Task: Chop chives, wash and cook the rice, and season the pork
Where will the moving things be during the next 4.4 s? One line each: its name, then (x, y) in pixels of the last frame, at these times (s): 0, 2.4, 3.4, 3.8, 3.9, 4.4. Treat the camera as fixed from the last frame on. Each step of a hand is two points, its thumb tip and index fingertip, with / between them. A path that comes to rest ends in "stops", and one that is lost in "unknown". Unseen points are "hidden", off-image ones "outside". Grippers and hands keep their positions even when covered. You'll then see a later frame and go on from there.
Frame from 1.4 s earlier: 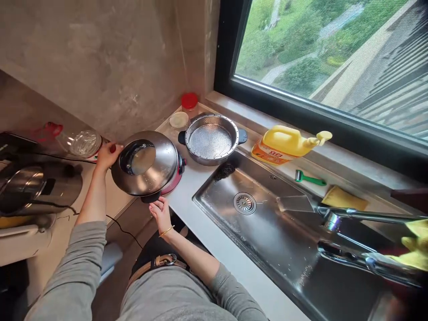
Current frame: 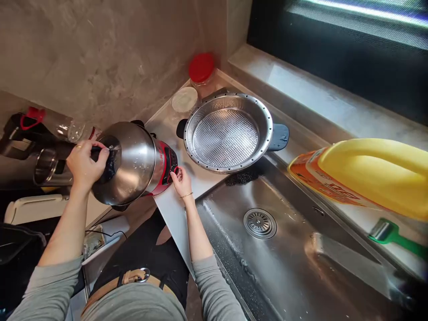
domed steel pot lid: (124, 163) (129, 156) (140, 156) stops
small white bowl: (185, 99) (185, 99) (185, 99) (164, 87) (156, 82) (35, 203)
crumpled plastic wrap with eggshells: hidden hidden hidden hidden (137, 103) outside
left hand: (106, 150)/(105, 149) (121, 145)/(119, 128) (67, 159)/(70, 153) (62, 150)/(73, 144) (54, 148)/(68, 139) (31, 215)/(40, 203)
right hand: (171, 172)/(174, 169) (188, 176)/(187, 180) unknown

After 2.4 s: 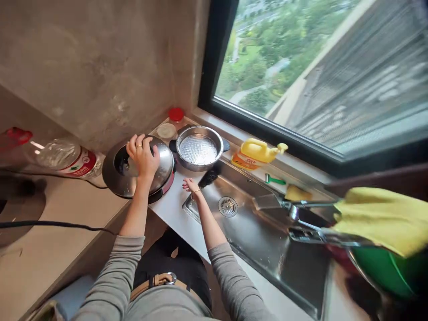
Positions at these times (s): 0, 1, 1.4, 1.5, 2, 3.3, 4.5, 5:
domed steel pot lid: (136, 168) (146, 167) stops
small white bowl: (166, 131) (166, 131) (161, 121) (160, 118) (41, 222) outside outside (49, 318)
crumpled plastic wrap with eggshells: hidden hidden hidden (152, 127) outside outside outside outside
left hand: (156, 149)/(155, 139) (113, 161)/(116, 155) (109, 154)/(115, 150) (106, 151)/(111, 147) (20, 246)/(29, 231) outside outside unknown

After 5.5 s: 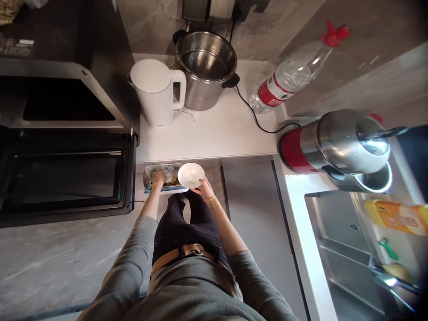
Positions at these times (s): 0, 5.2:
small white bowl: (191, 175) (399, 318)
right hand: (198, 180)/(198, 173) outside

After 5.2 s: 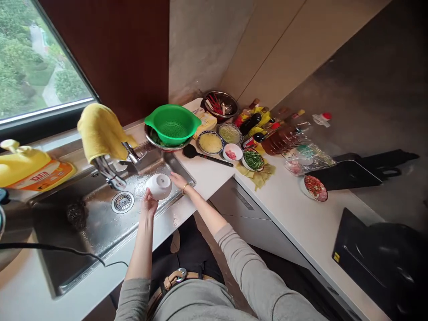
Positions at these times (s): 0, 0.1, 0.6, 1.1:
small white bowl: (158, 186) (175, 178) (208, 164) (210, 162)
left hand: (149, 186)/(150, 187) (174, 180)/(172, 181) (212, 173)/(214, 171) (212, 172)/(213, 168)
right hand: (168, 174)/(170, 175) (195, 172)/(197, 172) (235, 157)/(234, 158) (234, 160)/(233, 152)

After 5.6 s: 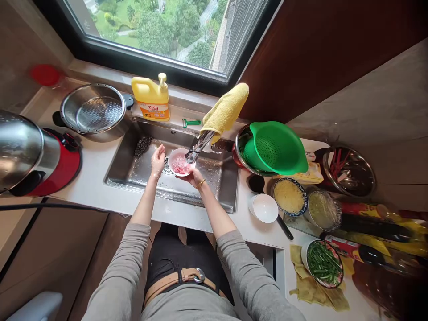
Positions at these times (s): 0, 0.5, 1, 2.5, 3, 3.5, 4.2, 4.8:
white pork bowl: (181, 162) (181, 168) (207, 190) hidden hidden (236, 194) (248, 194) (240, 198)
raw pork pieces: (181, 166) (181, 170) (201, 186) (214, 186) (216, 189) (216, 186) (230, 190) (223, 191)
left hand: (164, 153)/(165, 145) (186, 175)/(183, 165) (200, 188)/(204, 181) (215, 191)/(214, 186) (217, 190)/(217, 184) (215, 161)/(215, 164) (233, 187)/(233, 182) (230, 187)/(225, 186)
right hand: (186, 172)/(183, 161) (187, 179)/(184, 167) (204, 196)/(203, 185) unknown

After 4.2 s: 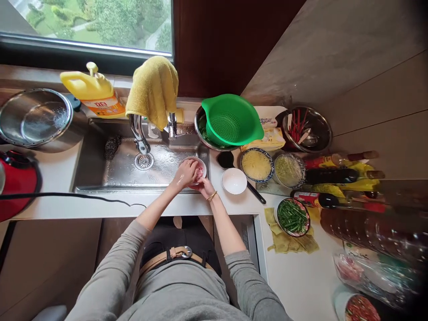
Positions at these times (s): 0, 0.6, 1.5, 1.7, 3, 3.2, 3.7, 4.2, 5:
white pork bowl: (193, 171) (185, 176) (180, 176) (180, 177) (172, 176) stops
raw pork pieces: (196, 172) (193, 175) (192, 174) (192, 176) (192, 179) (193, 180) (180, 173) (184, 172) (183, 171)
left hand: (197, 168)/(198, 164) (197, 169)/(195, 169) (197, 172)/(197, 174) (195, 173)/(196, 170) (200, 182)/(195, 179) (199, 186)/(193, 184) (186, 176)/(181, 178) (187, 174)/(184, 175) (188, 171)/(188, 171)
right hand: (197, 182)/(196, 172) (196, 184)/(197, 167) (195, 182)/(195, 169) (194, 182)/(194, 170) (192, 174)/(190, 166) (190, 175)/(189, 170) (185, 169)/(182, 174) (184, 168)/(183, 165) (187, 165)/(186, 162)

